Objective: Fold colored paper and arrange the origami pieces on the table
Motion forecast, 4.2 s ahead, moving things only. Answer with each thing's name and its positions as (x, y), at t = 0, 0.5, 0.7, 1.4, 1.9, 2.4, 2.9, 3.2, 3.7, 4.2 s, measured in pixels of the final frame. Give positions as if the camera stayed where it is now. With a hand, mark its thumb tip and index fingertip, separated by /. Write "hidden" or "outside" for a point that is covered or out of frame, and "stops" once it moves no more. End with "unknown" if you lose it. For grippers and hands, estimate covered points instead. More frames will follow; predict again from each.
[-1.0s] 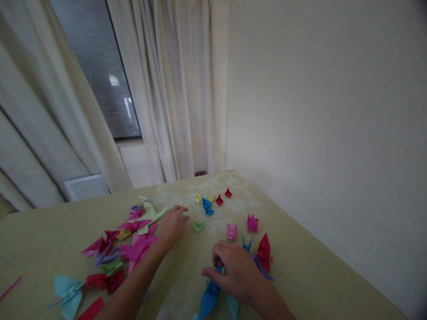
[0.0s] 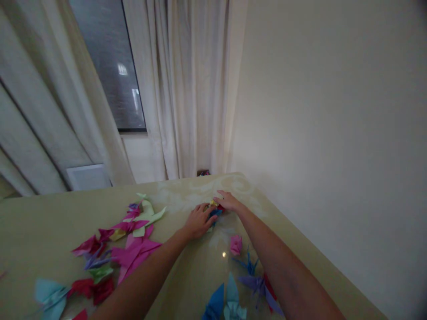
magenta paper pinwheel: (133, 253) (133, 253) (130, 260) (108, 265) (141, 275) (151, 274) (118, 318) stops
pink paper airplane: hidden hidden hidden (105, 290) (126, 261) (129, 258) (135, 252) (135, 277) (122, 289) outside
small blue origami piece: (216, 214) (195, 243) stops
left hand: (216, 216)/(216, 207) (151, 252)/(155, 241) (136, 259)/(142, 248) (137, 233)/(147, 231) (125, 248)/(130, 243) unknown
right hand: (214, 199)/(217, 194) (185, 230)/(188, 202) (153, 266)/(162, 209) (144, 255)/(160, 212) (165, 252)/(160, 242) (169, 249)/(169, 226) (159, 260)/(134, 237) (143, 286)/(133, 263) (137, 290)/(132, 289) outside

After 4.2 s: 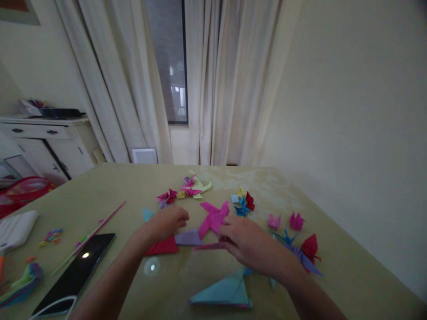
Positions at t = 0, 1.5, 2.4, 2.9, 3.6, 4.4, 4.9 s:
pink paper airplane: (211, 246) (203, 264) (203, 264) (203, 264) hidden hidden hidden
lavender paper airplane: (189, 238) (211, 264) (203, 284) stops
red paper airplane: (163, 246) hidden (210, 237) (218, 279) (222, 273) stops
small red origami boat: hidden (177, 226) (177, 226) (180, 224) (187, 230) (205, 229) (235, 205)
right hand: (222, 242)/(221, 247) (218, 257)/(211, 244) (212, 249)/(212, 231) (218, 274)/(217, 265) (208, 257)/(207, 246) (215, 225)/(213, 227) (245, 197)/(241, 194)

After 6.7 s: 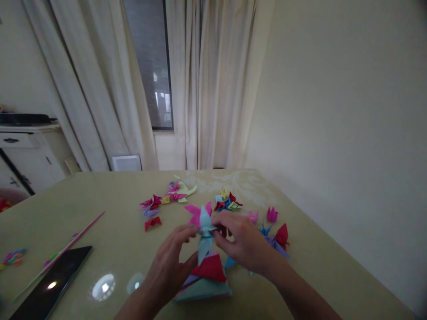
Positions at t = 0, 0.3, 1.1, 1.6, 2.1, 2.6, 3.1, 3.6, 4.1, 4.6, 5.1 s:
magenta paper pinwheel: (197, 214) (200, 221) (195, 220) (185, 221) stops
light blue origami crane: (206, 232) (301, 221) (296, 245) (294, 244) stops
pale green paper pinwheel: (186, 189) (186, 189) (186, 189) (186, 189) (184, 190) (185, 198) (194, 223) stops
lavender origami crane: (151, 212) (151, 212) (151, 212) (151, 212) (151, 212) (153, 212) (155, 211) (156, 211) (153, 208) (201, 210) (258, 223)
small red origami boat: (153, 223) (153, 223) (153, 223) (153, 223) (153, 223) (153, 223) (153, 223) (153, 223) (153, 223) (159, 221) (163, 219)
left hand: (197, 244)/(197, 230) (197, 234)/(199, 212) (192, 215)/(190, 218) (184, 204)/(185, 200) (178, 196)/(181, 198) (186, 182)/(185, 187) (173, 203)/(173, 202) (152, 221)/(156, 217) (152, 209)/(151, 212) (188, 203)/(190, 201) (164, 222)/(164, 221)
right hand: (217, 230)/(213, 231) (303, 227)/(305, 228) (305, 250)/(303, 246) (305, 252)/(306, 245) (306, 251)/(308, 246) (307, 251)/(309, 246) (313, 254)/(316, 247) (238, 221)/(236, 214) (175, 239)/(179, 230) (205, 209)/(204, 211) (238, 193)/(240, 194)

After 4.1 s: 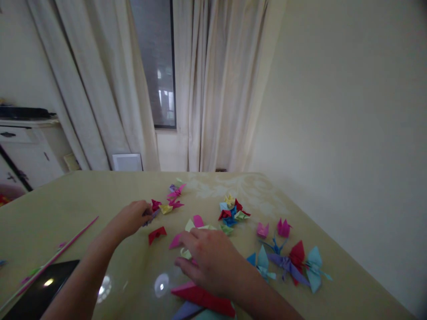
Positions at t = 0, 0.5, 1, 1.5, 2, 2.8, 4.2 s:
lavender origami crane: (153, 215) (206, 223) (272, 241) stops
small red origami boat: (157, 235) (161, 231) (163, 229) (206, 223) (236, 205) hidden hidden
dark red origami piece: (155, 205) (155, 205) (155, 205) (155, 205) (151, 212) (178, 225) (180, 220)
left hand: (151, 216)/(150, 220) (193, 217)/(195, 214) (163, 232)/(163, 231) (207, 226)/(210, 227) (154, 217)/(152, 210) (162, 234)/(170, 224) (180, 216)/(181, 215)
right hand: (176, 261)/(181, 249) (213, 225)/(211, 227) (252, 207)/(254, 208) (210, 226)/(207, 227) (239, 198)/(234, 195) (209, 220)/(205, 218) (206, 215)/(205, 207)

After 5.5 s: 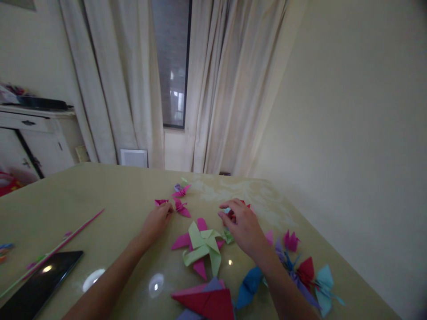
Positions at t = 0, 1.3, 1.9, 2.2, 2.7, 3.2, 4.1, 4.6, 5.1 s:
magenta origami crane: (181, 208) (206, 211) (298, 266) stops
small magenta origami boat: (161, 203) (161, 203) (164, 203) (196, 217) (224, 219) (250, 203) (250, 213) stops
pale green origami crane: (184, 181) (184, 181) (184, 181) (184, 181) (184, 181) (187, 187) (196, 209) (245, 218) (272, 253)
lavender origami lily: (177, 188) (177, 188) (177, 188) (177, 188) (177, 188) hidden hidden hidden (175, 220)
pink origami lily: (181, 193) (181, 193) (181, 193) (181, 193) (181, 193) hidden hidden (158, 229) (165, 230)
left hand: (169, 213)/(173, 214) (203, 211)/(204, 215) (165, 210)/(169, 206) (195, 219)/(194, 221) (207, 214)/(206, 210) unknown
right hand: (221, 212)/(219, 210) (224, 216)/(220, 207) (292, 229)/(283, 220) (234, 224)/(229, 218) (229, 216)/(227, 219) (249, 202)/(243, 198) (210, 225)/(208, 206) (254, 216)/(246, 213) (265, 217)/(261, 209)

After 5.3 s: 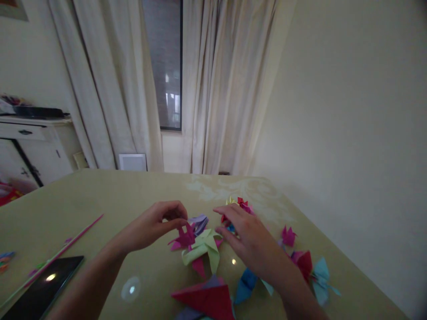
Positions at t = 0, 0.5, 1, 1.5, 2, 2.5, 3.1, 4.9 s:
lavender origami lily: (198, 223) (206, 224) (221, 219) (270, 195) (277, 241) stops
pink origami lily: (185, 236) (194, 240) (195, 232) (200, 224) (209, 232) (223, 240) (267, 234) (267, 234)
left hand: (187, 221)/(185, 224) (195, 224)/(194, 228) (194, 219)/(200, 204) (193, 215)/(192, 218) (204, 225)/(203, 227) (212, 230)/(212, 214) (209, 267)/(217, 235) unknown
right hand: (219, 227)/(213, 213) (205, 235)/(199, 221) (219, 225)/(216, 215) (261, 199)/(263, 191) (281, 207)/(282, 198) (234, 228)/(234, 233) (271, 207)/(267, 211) unknown

